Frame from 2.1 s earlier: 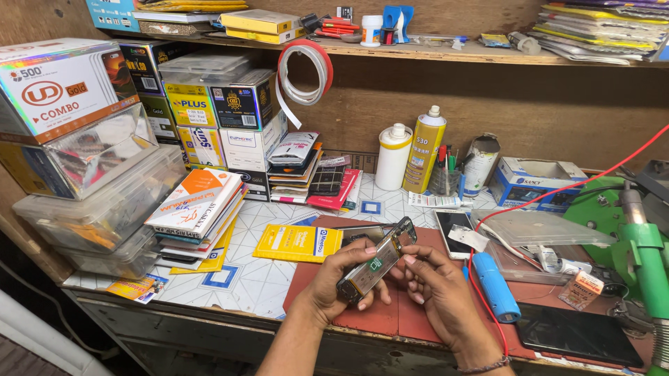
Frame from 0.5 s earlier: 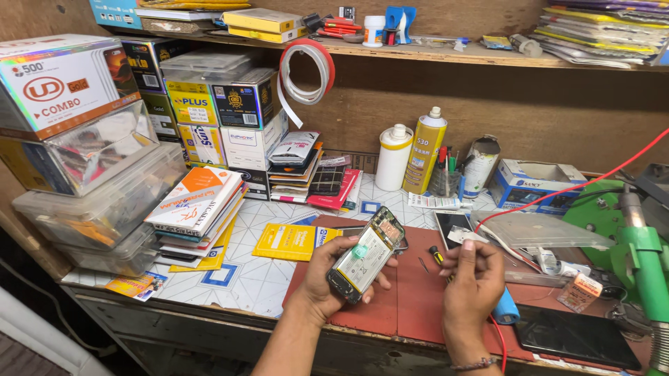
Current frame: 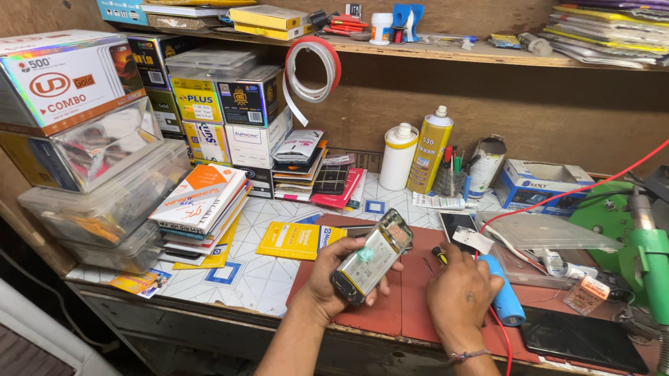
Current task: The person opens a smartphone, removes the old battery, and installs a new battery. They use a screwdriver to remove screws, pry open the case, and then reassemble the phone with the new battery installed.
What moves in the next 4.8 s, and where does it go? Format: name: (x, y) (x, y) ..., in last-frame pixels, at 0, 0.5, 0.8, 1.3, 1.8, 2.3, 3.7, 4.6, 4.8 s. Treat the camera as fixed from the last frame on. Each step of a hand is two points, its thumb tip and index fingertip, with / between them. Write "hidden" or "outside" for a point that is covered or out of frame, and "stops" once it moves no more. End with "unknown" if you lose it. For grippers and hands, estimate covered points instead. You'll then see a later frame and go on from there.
opened smartphone with exposed battery: (372, 258) (383, 270) (381, 269) (379, 268) (376, 266) (374, 266) (378, 264) stops
yellow and black screwdriver: (440, 257) (487, 255) (463, 260) (455, 263) (445, 259) (447, 253) (452, 255) (467, 257) (467, 258)
left hand: (357, 237)/(395, 244) (374, 247)/(407, 260) (371, 246)/(407, 260) (370, 245)/(406, 259) (366, 242)/(402, 255) (365, 242)/(402, 254) (373, 246)/(398, 253) (372, 246)/(404, 256) (371, 246)/(403, 257)
right hand: (444, 267)/(446, 241) (474, 254)/(509, 234) (460, 258)/(500, 240) (448, 261)/(483, 246) (439, 260)/(471, 229) (440, 256)/(475, 226) (443, 256)/(481, 231) (459, 254)/(494, 239) (457, 254)/(492, 239)

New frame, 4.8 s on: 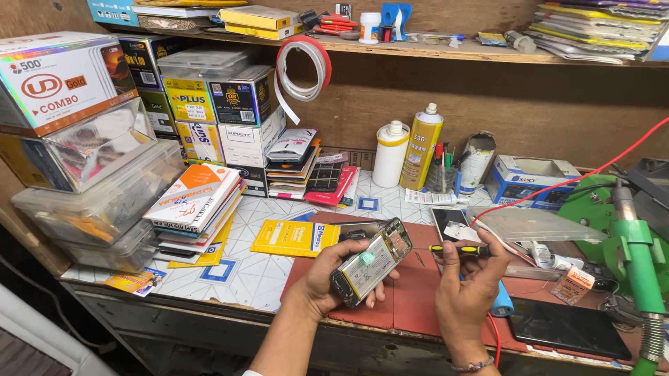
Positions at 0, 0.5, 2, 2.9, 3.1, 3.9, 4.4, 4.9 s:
yellow and black screwdriver: (455, 250) (457, 249) (456, 250) (455, 255) (450, 250) (454, 253) (445, 259) (437, 264)
right hand: (446, 246)/(479, 231) (448, 249)/(492, 224) (449, 250)/(480, 243) (439, 253)/(479, 236) (441, 249)/(474, 233) (443, 254)/(475, 247) (434, 260)/(463, 253) (424, 263)/(454, 256)

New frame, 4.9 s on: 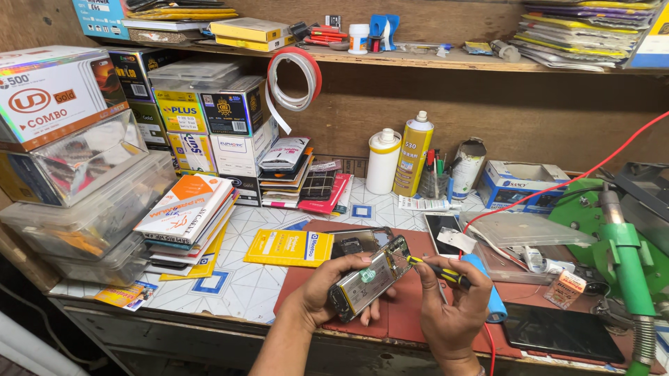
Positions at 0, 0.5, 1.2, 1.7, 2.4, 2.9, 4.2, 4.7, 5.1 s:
opened smartphone with exposed battery: (371, 278) (369, 277) (366, 276) (358, 264) (349, 258) stops
yellow and black screwdriver: (436, 270) (429, 271) (430, 272) (417, 265) (390, 273) (429, 251) (421, 258) (504, 300) (527, 311)
left hand: (364, 258)/(393, 268) (362, 255)/(392, 269) (358, 252)/(389, 265) (345, 245)/(379, 252) (351, 256)/(361, 229) (347, 254)/(353, 229) (347, 247)/(354, 229) stops
right hand: (423, 269)/(454, 261) (416, 274)/(442, 262) (416, 268)/(450, 257) (406, 267)/(448, 243) (382, 272)/(410, 244) (423, 252)/(454, 235) (420, 247)/(448, 232) (545, 272)/(563, 266) (580, 295)/(590, 296)

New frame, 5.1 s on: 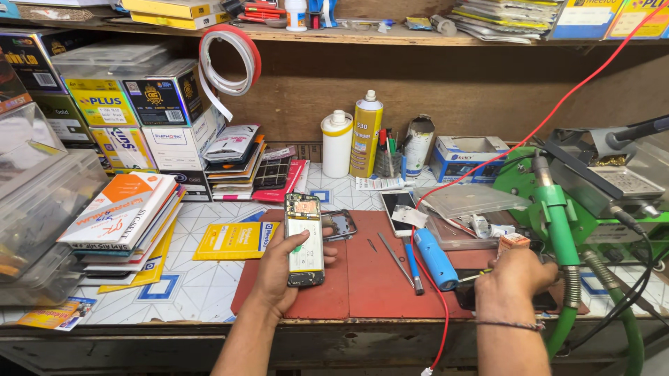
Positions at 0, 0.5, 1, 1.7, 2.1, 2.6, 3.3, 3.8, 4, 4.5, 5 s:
opened smartphone with exposed battery: (304, 240) (306, 241) (307, 241) (337, 234) (396, 251) (388, 252) stops
yellow and black screwdriver: (479, 275) (492, 266) (484, 292) (492, 306) (499, 313) (504, 319) (487, 284) (486, 279) (489, 277) (485, 278) (502, 275)
left hand: (305, 233)/(313, 217) (306, 233)/(313, 216) (308, 233)/(314, 217) (336, 226)/(345, 209) (396, 240)/(407, 228) (386, 239)/(399, 226) (380, 238)/(391, 225) stops
right hand: (522, 254)/(531, 253) (535, 264)/(528, 259) (520, 253)/(517, 253) (509, 250)/(544, 261) (508, 251)/(535, 258) (506, 249)/(513, 258) (548, 278)/(540, 271) (550, 262)/(528, 249) (548, 261)/(529, 256) (544, 256)/(521, 245) (538, 268)/(538, 257)

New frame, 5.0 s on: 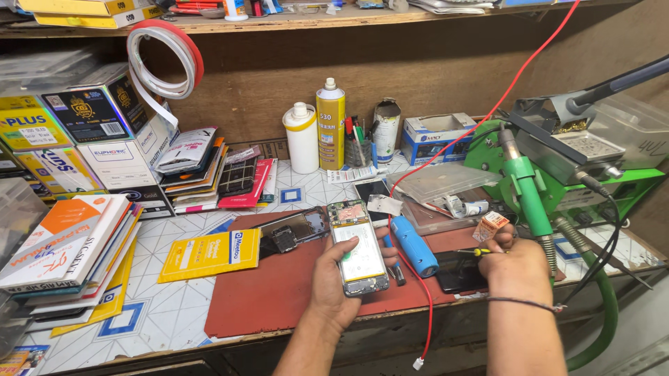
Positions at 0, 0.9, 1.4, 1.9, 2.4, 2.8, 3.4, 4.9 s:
opened smartphone with exposed battery: (358, 248) (357, 247) (357, 247) (357, 247) (325, 240) (308, 245) stops
yellow and black screwdriver: (480, 252) (486, 248) (483, 249) (483, 256) (412, 252) (382, 262) (379, 229) (375, 235)
left hand: (354, 239)/(362, 219) (353, 238)/(361, 219) (352, 237)/(363, 218) (351, 236)/(363, 217) (321, 230)/(328, 211) (306, 234)/(316, 219) (300, 236)/(310, 220) (303, 242)/(311, 219)
right hand: (513, 239)/(512, 229) (522, 241)/(524, 230) (516, 246)/(511, 235) (510, 241)/(516, 235) (393, 256)/(394, 258) (369, 274)/(373, 272) (375, 230)/(362, 219) (374, 229)/(383, 196)

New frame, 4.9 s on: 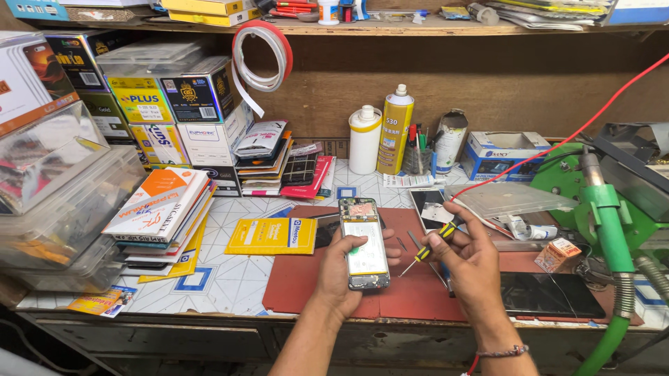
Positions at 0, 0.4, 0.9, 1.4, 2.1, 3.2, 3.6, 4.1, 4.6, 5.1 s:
yellow and black screwdriver: (433, 243) (416, 245) (412, 250) (412, 249) (412, 248) (420, 249) stops
right hand: (432, 238)/(445, 206) (417, 240)/(432, 212) (413, 245)/(425, 215) (413, 245)/(424, 216) (413, 245)/(427, 215) (419, 246)/(439, 216) (417, 248)/(432, 218) stops

